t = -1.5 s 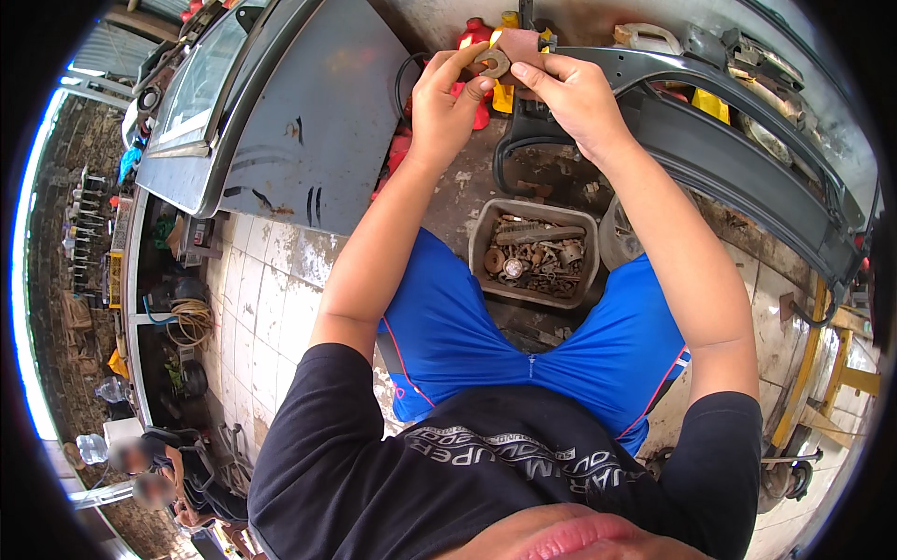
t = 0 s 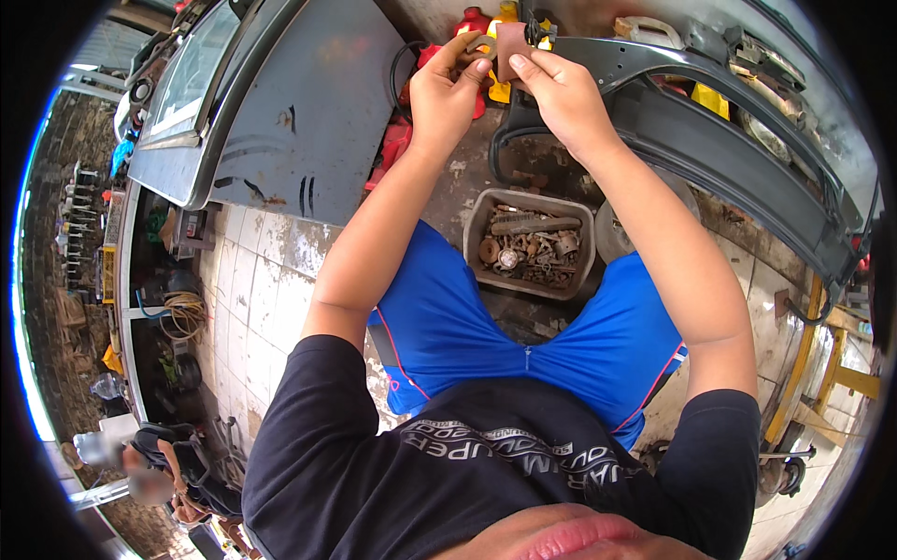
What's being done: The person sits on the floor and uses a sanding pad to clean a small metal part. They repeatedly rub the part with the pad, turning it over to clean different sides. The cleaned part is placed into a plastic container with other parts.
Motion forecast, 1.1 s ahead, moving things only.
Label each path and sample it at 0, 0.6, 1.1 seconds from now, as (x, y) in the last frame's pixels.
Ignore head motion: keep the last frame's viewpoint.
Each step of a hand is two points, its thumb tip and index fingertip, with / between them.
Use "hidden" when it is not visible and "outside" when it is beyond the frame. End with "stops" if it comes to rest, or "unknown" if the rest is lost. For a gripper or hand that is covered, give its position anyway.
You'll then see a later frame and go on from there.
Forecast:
small rusty metal washer: (482, 48) (505, 62) (496, 55)
reddish-brown sanding pad: (512, 48) (532, 44) (523, 50)
left hand: (487, 61)/(478, 34) (515, 75)/(504, 44) (505, 65)/(498, 43)
right hand: (513, 59)/(511, 74) (533, 46)/(519, 46) (530, 56)/(517, 51)

